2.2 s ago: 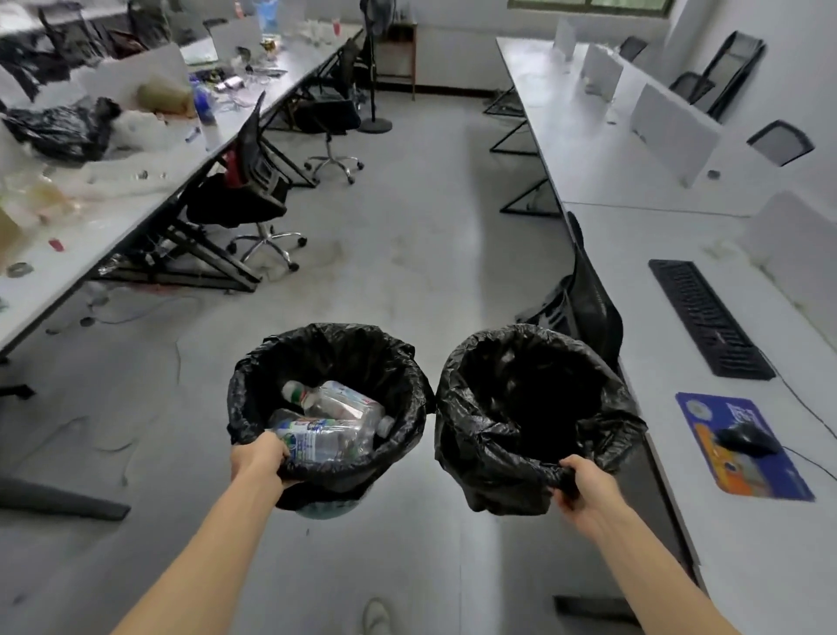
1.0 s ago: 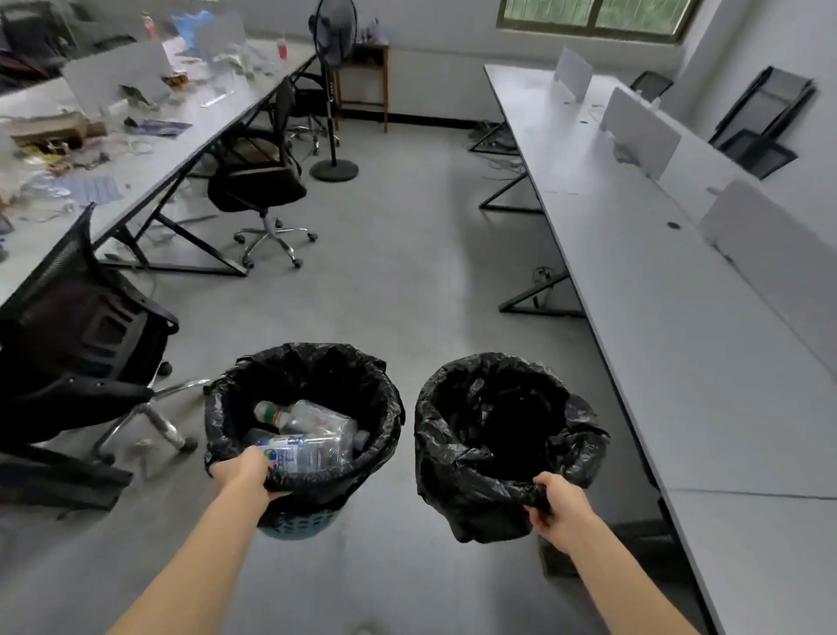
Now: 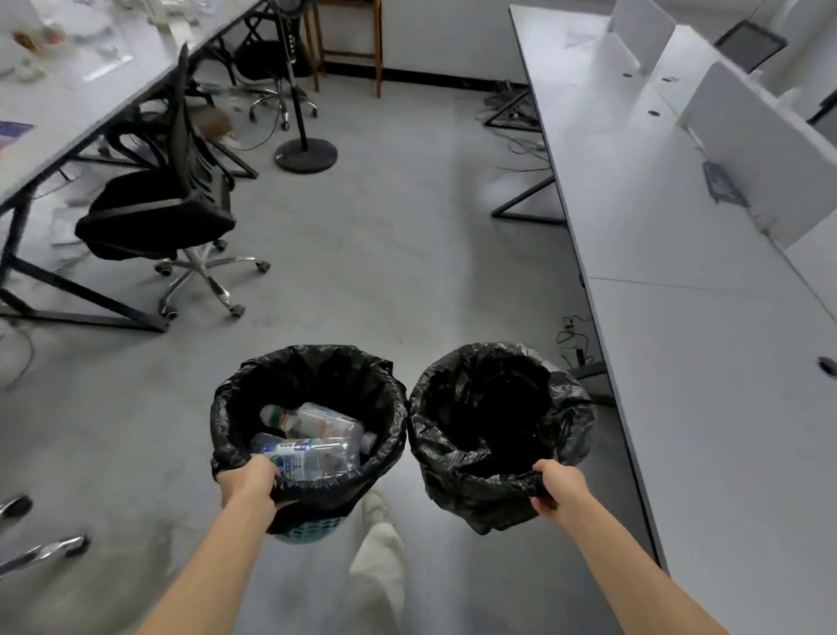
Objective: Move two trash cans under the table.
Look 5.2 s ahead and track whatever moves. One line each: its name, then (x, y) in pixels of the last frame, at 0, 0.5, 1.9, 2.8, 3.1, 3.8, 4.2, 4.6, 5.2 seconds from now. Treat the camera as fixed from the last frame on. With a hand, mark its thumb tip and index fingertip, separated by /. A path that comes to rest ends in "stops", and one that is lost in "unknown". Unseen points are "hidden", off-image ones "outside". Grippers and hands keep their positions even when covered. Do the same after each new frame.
black-lined trash can with plastic bottles: (310, 435) (360, 332) (383, 203) (396, 96) (408, 62) (448, 32) (453, 19) (458, 13) (463, 65)
black-lined bluish trash can: (500, 432) (478, 359) (454, 374) stops
left hand: (275, 480)/(256, 465) (334, 362)/(321, 356) (340, 222)/(335, 216) (353, 100)/(355, 105) (370, 63)/(371, 65) (417, 38)/(419, 39) (425, 21)/(426, 23) (434, 12)/(434, 17) (438, 57)/(438, 59)
right hand: (537, 472)/(540, 477) (495, 373)/(496, 379) (432, 209)/(439, 211) (432, 101)/(434, 101) (438, 69)/(442, 69) (473, 38)/(475, 35) (473, 25)/(475, 30) (475, 21)/(477, 22) (472, 70)/(479, 75)

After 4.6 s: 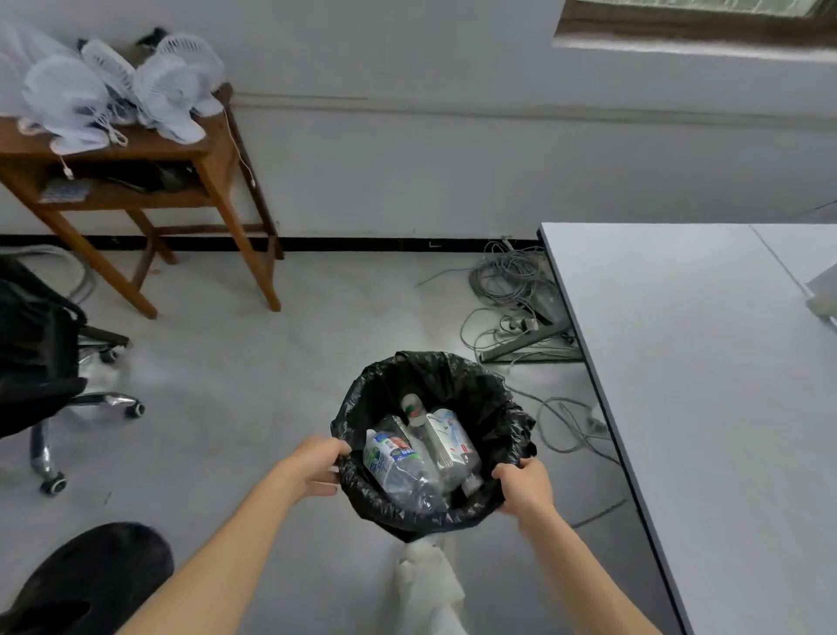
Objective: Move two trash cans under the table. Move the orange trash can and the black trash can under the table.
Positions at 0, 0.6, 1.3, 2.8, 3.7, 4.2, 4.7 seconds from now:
black-lined trash can with plastic bottles: (432, 443) (440, 345) (430, 347) hidden hidden hidden hidden
left hand: (348, 451)/(350, 453) (381, 370)/(381, 367) (398, 385)/(401, 368) unknown
right hand: (498, 478)/(503, 471) (462, 362)/(478, 363) (441, 384)/(451, 388) unknown

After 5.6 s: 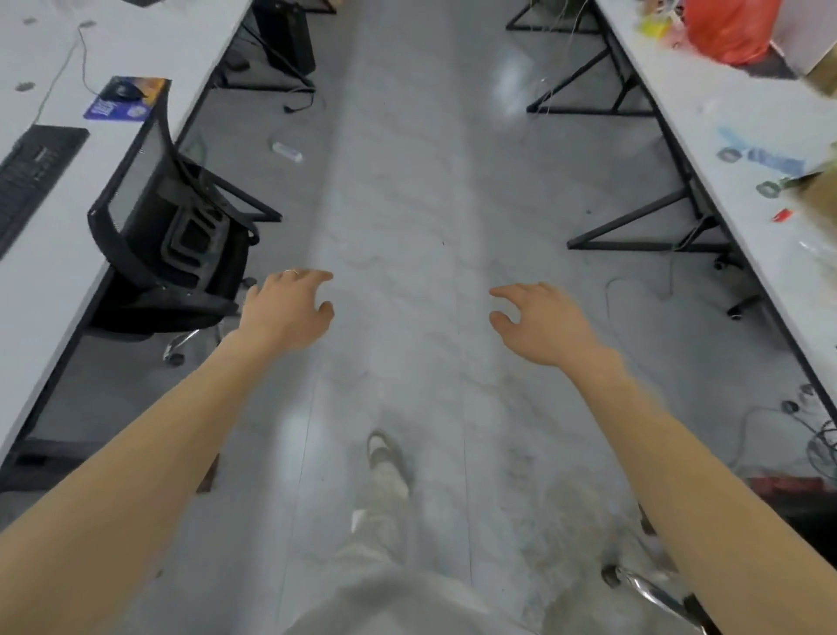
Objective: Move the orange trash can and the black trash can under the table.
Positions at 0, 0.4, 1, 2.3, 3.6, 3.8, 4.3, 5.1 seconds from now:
left hand: (326, 303)/(327, 272) (377, 118)/(378, 103) outside outside outside outside outside outside
right hand: (496, 312)/(494, 287) (499, 127)/(502, 123) outside outside outside outside outside outside

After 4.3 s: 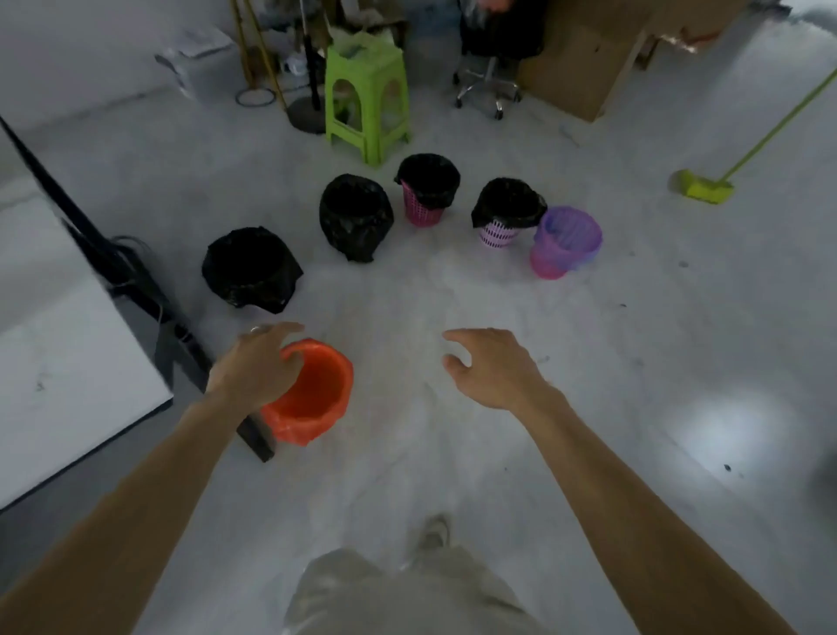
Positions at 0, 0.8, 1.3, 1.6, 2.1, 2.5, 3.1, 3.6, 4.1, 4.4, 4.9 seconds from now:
orange-lined trash can: (309, 390) (309, 390) (309, 390) (309, 390) (301, 385) (305, 347) (349, 366) (413, 547) outside outside outside
trash can with draping black liner: (252, 270) (252, 270) (252, 270) (252, 270) (248, 260) (293, 275) (297, 270) (304, 397) (76, 624) outside outside
left hand: (302, 349)/(306, 321) (230, 234)/(220, 229) (288, 304)/(282, 319) (323, 337)/(335, 356) (333, 358)/(339, 371) (323, 345)/(323, 358) (395, 350)/(403, 380) (477, 542)/(488, 576) outside outside unknown
right hand: (448, 353)/(447, 329) (298, 176)/(292, 175) (274, 214)/(269, 215) (285, 259)/(292, 260) (276, 269)/(279, 276) (316, 269)/(318, 272) (333, 233)/(328, 236) (336, 347)/(334, 348) (123, 559)/(126, 558) outside outside

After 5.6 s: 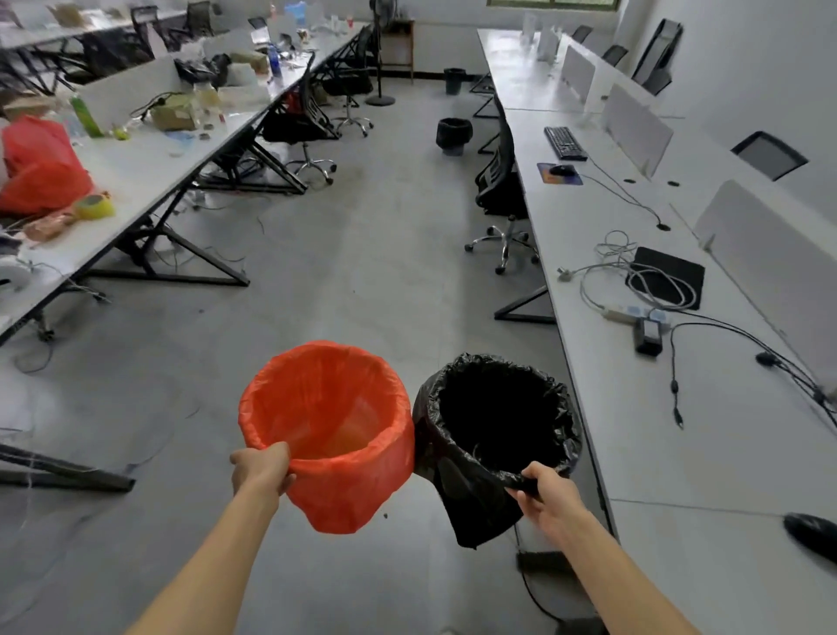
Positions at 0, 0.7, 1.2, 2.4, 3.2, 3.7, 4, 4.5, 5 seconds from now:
orange-lined trash can: (327, 429) (360, 292) (371, 269) (387, 318) (461, 315) (435, 484) (402, 606) outside outside
trash can with draping black liner: (496, 439) (478, 286) (463, 263) (444, 294) (444, 294) (444, 294) hidden hidden hidden
left hand: (282, 458)/(263, 456) (338, 272)/(324, 275) (356, 239)/(346, 241) (382, 288)/(376, 291) (423, 242)/(417, 253) (426, 374)/(434, 370) (414, 495)/(428, 492) outside outside
right hand: (519, 477)/(519, 476) (488, 281)/(489, 284) (473, 250)/(472, 251) (445, 286)/(447, 293) (461, 269)/(462, 292) (383, 452)/(386, 462) (327, 609)/(332, 610) outside outside

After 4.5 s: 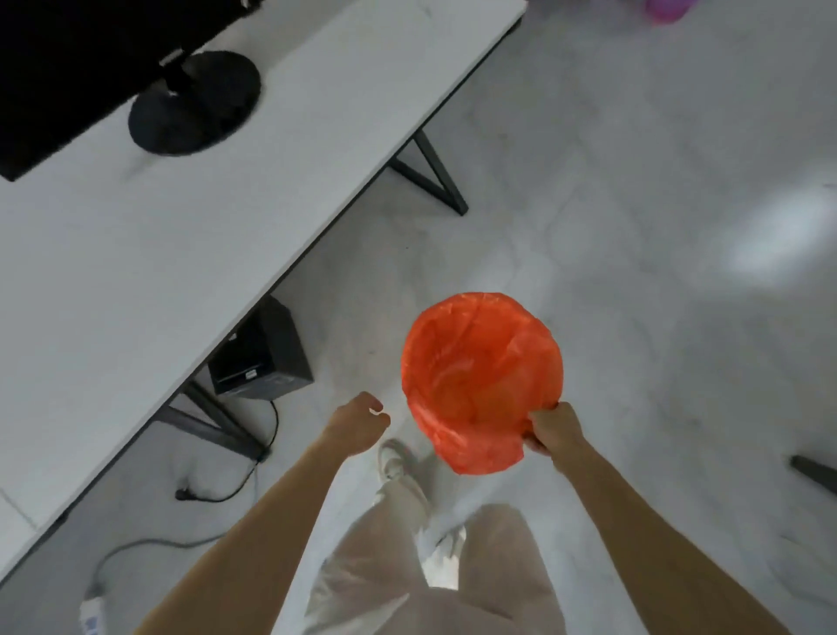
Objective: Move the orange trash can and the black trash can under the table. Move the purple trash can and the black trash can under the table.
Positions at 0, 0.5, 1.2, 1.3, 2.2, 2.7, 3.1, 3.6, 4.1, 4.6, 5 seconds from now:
orange-lined trash can: (481, 380) (534, 302) (523, 270) (521, 271) (491, 270) (491, 270) (491, 270) hidden hidden hidden hidden
purple trash can: (668, 9) (668, 9) (668, 9) (668, 9) (668, 9) (668, 9) (668, 9) (668, 9) (668, 9) (668, 9) outside
left hand: (383, 416)/(380, 410) (482, 275)/(478, 274) (516, 241)/(521, 220) (516, 243)/(519, 228) (774, 10)/(755, 6) outside outside outside outside outside outside
right hand: (535, 421)/(531, 424) (591, 292)/(590, 302) (577, 246)/(576, 256) (577, 247)/(578, 256) outside outside outside outside outside outside outside

